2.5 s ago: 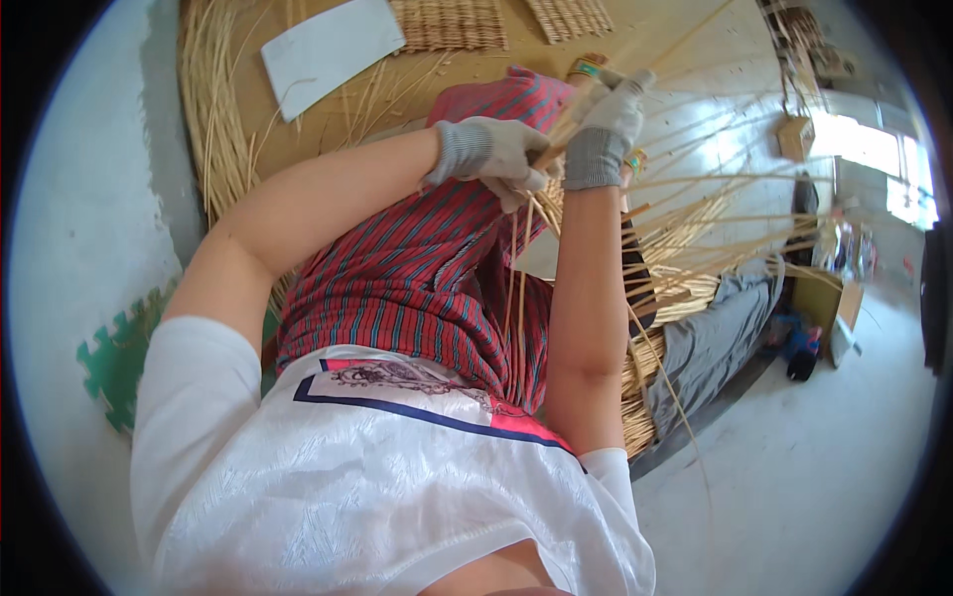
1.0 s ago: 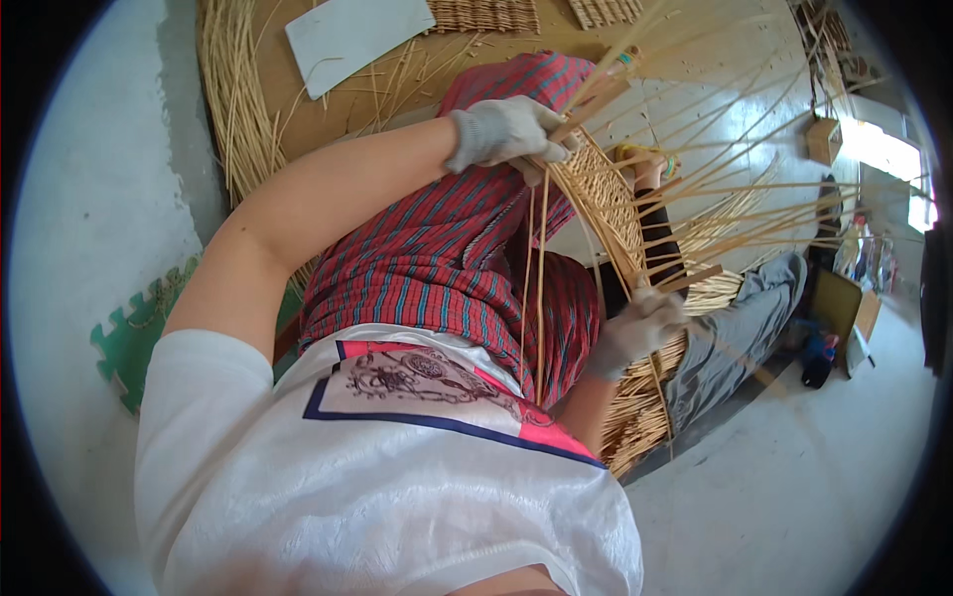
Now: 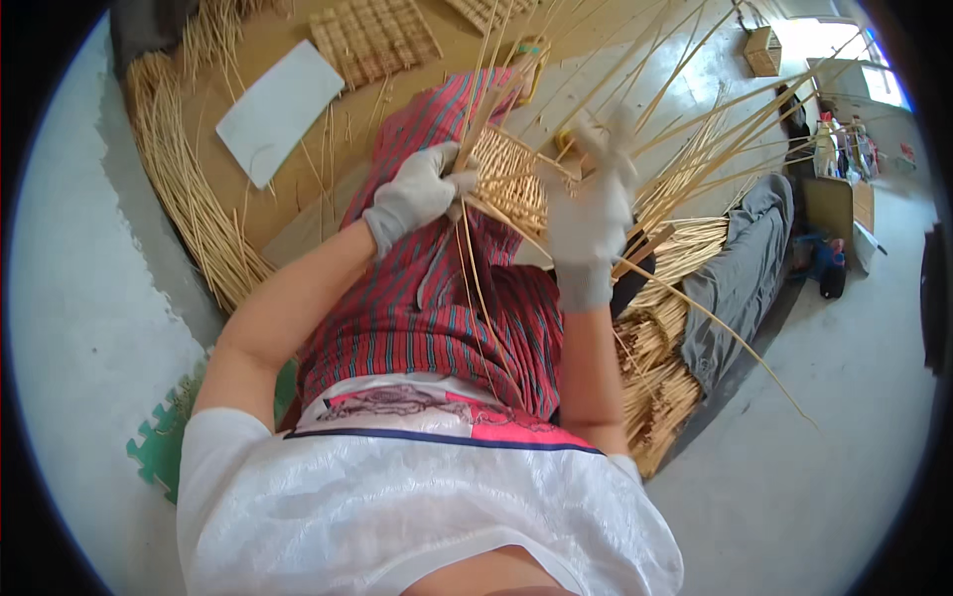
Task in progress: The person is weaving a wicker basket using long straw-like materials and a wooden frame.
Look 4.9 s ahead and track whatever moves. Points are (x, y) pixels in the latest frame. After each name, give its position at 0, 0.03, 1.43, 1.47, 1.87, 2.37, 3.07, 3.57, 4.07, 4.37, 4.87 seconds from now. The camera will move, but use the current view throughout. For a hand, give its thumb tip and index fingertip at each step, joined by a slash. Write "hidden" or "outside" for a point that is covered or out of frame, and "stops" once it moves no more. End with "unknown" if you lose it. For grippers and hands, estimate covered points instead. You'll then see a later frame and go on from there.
unfinished wicker basket with wooden posts: (518, 182) (526, 186) (531, 188) (534, 188) (524, 185) (532, 187) (535, 192) (530, 195) (519, 188) (516, 189) (527, 198)
left hand: (475, 175)/(476, 166) (474, 174)/(474, 165) (502, 187)/(467, 170) (504, 186)/(468, 170) (500, 181)/(463, 171) (503, 216)/(538, 189) (510, 210)/(526, 196) (522, 211)/(528, 190) (520, 232)/(540, 219) (520, 232)/(544, 201) (547, 238)/(586, 222)
right hand: (549, 164)/(581, 125) (560, 191)/(587, 163) (590, 204)/(589, 189) (604, 200)/(605, 184) (573, 139)/(584, 129) (530, 78)/(520, 90) (586, 145)/(619, 99) (591, 255)/(611, 230) (568, 129)/(621, 96) (602, 249)/(628, 229) (630, 243)/(631, 234)

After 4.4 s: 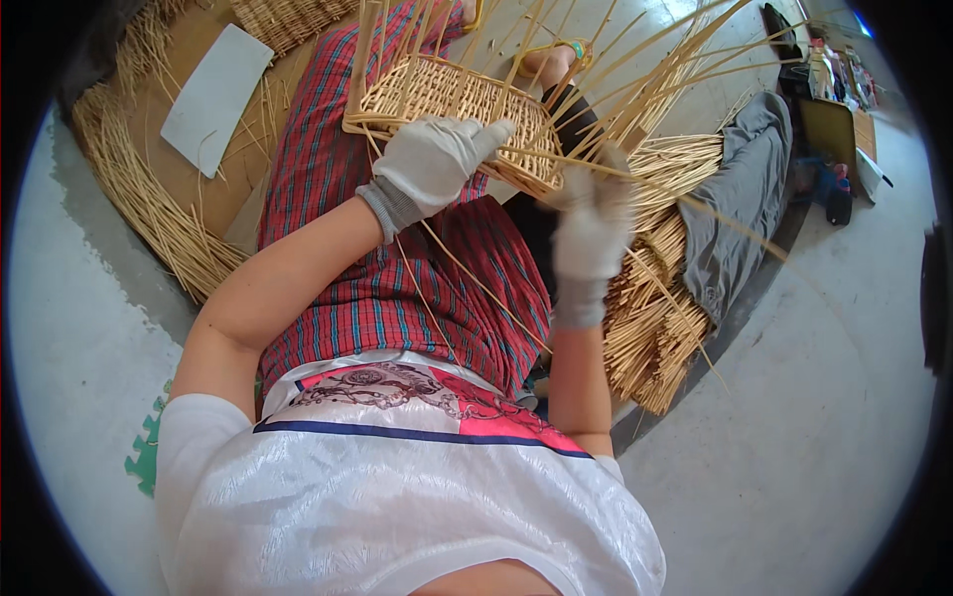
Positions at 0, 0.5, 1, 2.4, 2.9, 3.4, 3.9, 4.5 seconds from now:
unfinished wicker basket with wooden posts: (462, 116) (469, 122) (467, 120) (473, 117) (477, 99) (476, 99) (482, 97) (502, 114)
left hand: (473, 163)/(496, 125) (502, 165)/(545, 141) (498, 169)/(526, 156) (522, 185)/(562, 141) (522, 157)/(549, 131) (547, 179)/(551, 167) (551, 181)/(566, 151) (535, 196)/(531, 155)
right hand: (569, 171)/(601, 145) (604, 160)/(605, 151) (565, 71)/(560, 72) (632, 115)/(658, 74) (576, 165)/(647, 111) (564, 192)/(588, 173) (596, 194)/(593, 152) (547, 194)/(640, 178)

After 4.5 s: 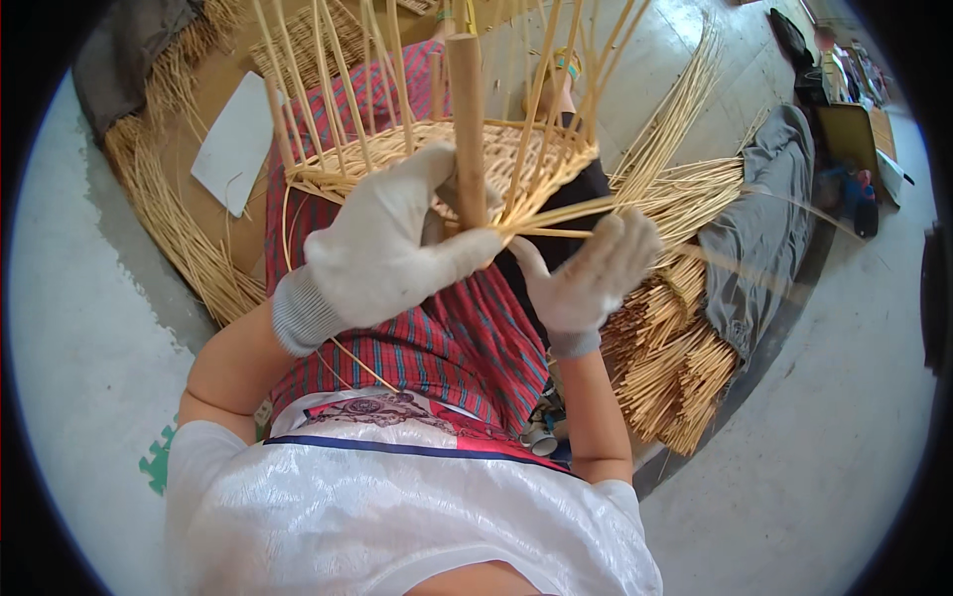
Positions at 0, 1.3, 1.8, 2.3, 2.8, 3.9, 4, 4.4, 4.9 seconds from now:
unfinished wicker basket with wooden posts: (447, 161) (449, 163) (478, 169) (482, 172) (476, 171) (485, 171) (458, 173) (483, 180) (456, 171)
left hand: (487, 240)/(482, 198) (402, 167)/(405, 152) (413, 176)/(415, 162) (407, 175)/(422, 161) (412, 176)/(423, 168) (416, 163)/(420, 146) (411, 163)/(408, 153) (419, 166)/(411, 153) (416, 174)/(401, 159)
right hand: (522, 234)/(612, 207) (432, 79)/(433, 2) (456, 142)/(425, 110) (610, 206)/(588, 204) (473, 182)/(482, 168) (373, 115)/(328, 35) (379, 144)/(330, 73) (454, 195)/(446, 143) (503, 181)/(505, 173)

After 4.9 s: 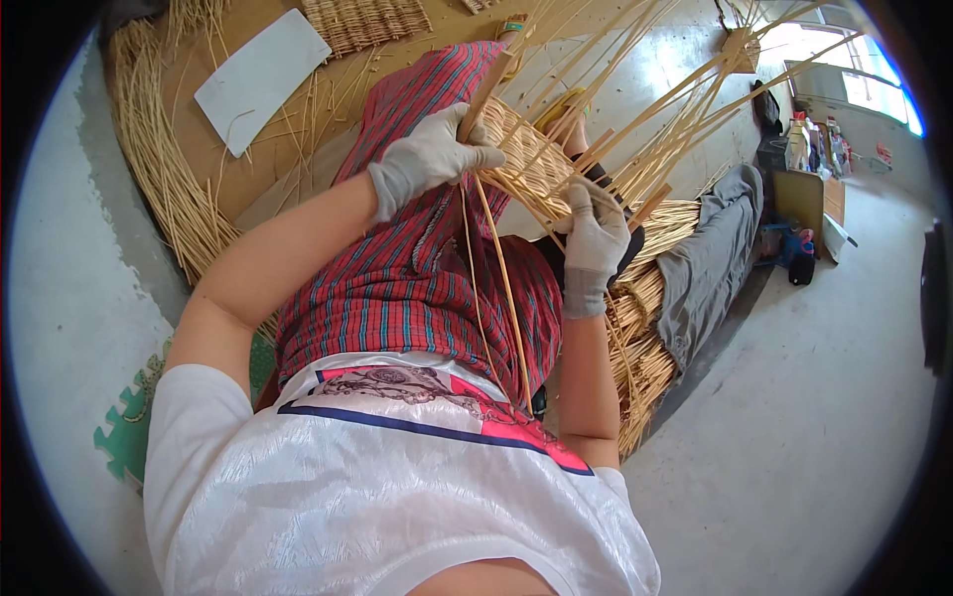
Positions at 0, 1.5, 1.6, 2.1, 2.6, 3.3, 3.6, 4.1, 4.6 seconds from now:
unfinished wicker basket with wooden posts: (536, 167) (526, 166) (530, 162) (527, 163) (538, 174) (516, 157) (510, 151) (521, 174) (529, 163)
left hand: (504, 158)/(483, 140) (499, 190)/(532, 158) (500, 178)/(521, 157) (493, 174)/(544, 154) (496, 147)/(570, 157) (431, 36)/(470, 62) (447, 78)/(474, 112) (549, 142)/(594, 147) (536, 178)/(565, 163)
right hand: (576, 186)/(573, 180) (607, 246)/(615, 229) (622, 214)/(617, 202) (665, 207)/(689, 179) (631, 256)/(627, 239) (571, 216)/(588, 203) (555, 174)/(563, 186) (559, 165)/(565, 182) (630, 193)/(643, 175)

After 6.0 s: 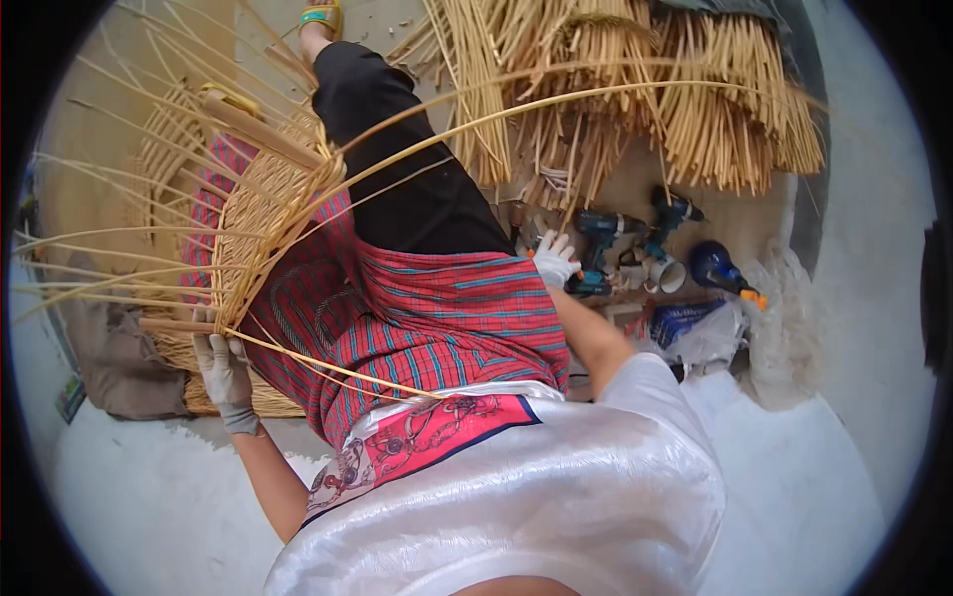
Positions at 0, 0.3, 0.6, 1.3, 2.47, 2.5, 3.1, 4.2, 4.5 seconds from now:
unfinished wicker basket with wooden posts: (268, 223) (278, 199) stops
orange-handled pruning shears: hidden hidden (590, 199) (311, 262) (329, 262) (340, 262) (586, 187) hidden hidden
thick wicker strand: (335, 370) (335, 370) (336, 347) (299, 368) (294, 389) (299, 389) (398, 304) (391, 201) (379, 208)
left hand: (212, 332)/(200, 309) (214, 317)/(197, 315) (376, 361)/(356, 327) (366, 386)/(339, 373) (362, 413)/(340, 405) (367, 415)/(346, 411) (395, 316)/(393, 306) (363, 262)/(345, 260) (351, 275)/(331, 271)
right hand: (518, 265)/(550, 231) (517, 241)/(534, 224) (566, 202)/(572, 191) (332, 275)/(306, 234) (347, 273)/(323, 238) (360, 275)/(334, 238) (576, 177)/(616, 182) (430, 171)/(420, 161) (427, 184)/(423, 168)

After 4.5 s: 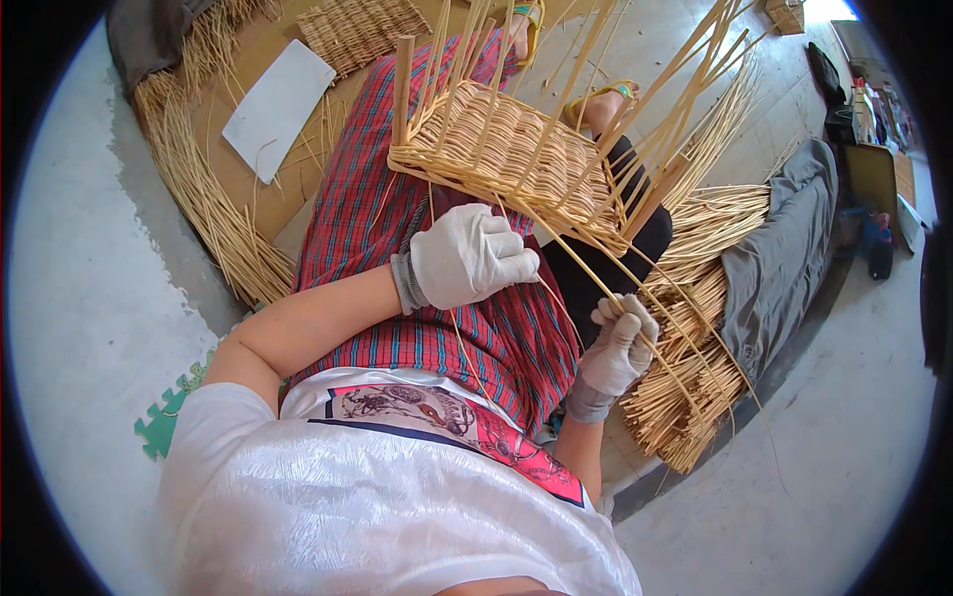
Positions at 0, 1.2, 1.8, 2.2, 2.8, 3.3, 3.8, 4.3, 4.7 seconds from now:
unfinished wicker basket with wooden posts: (514, 156) (510, 157) (508, 154) (511, 157) (503, 147) (511, 145) (522, 152) (511, 141) (495, 147)
thick wicker strand: (610, 298) (630, 101) (654, 153) hidden hidden hidden hidden hidden hidden
left hand: (521, 283)/(524, 268) (545, 221)/(582, 194) (574, 238)/(594, 215) (574, 227)/(598, 203) (556, 227)/(598, 198) (569, 233)/(578, 217) (595, 249)/(608, 215) (578, 240)/(589, 213) (576, 240)/(597, 185)
right hand: (633, 318)/(628, 302) (613, 67)/(657, 29) (625, 148)/(652, 164) (633, 268)/(642, 242) (612, 190)/(716, 132) (589, 250)/(618, 230) (613, 259)/(610, 234) (604, 216)/(628, 164) (625, 266)/(632, 252)

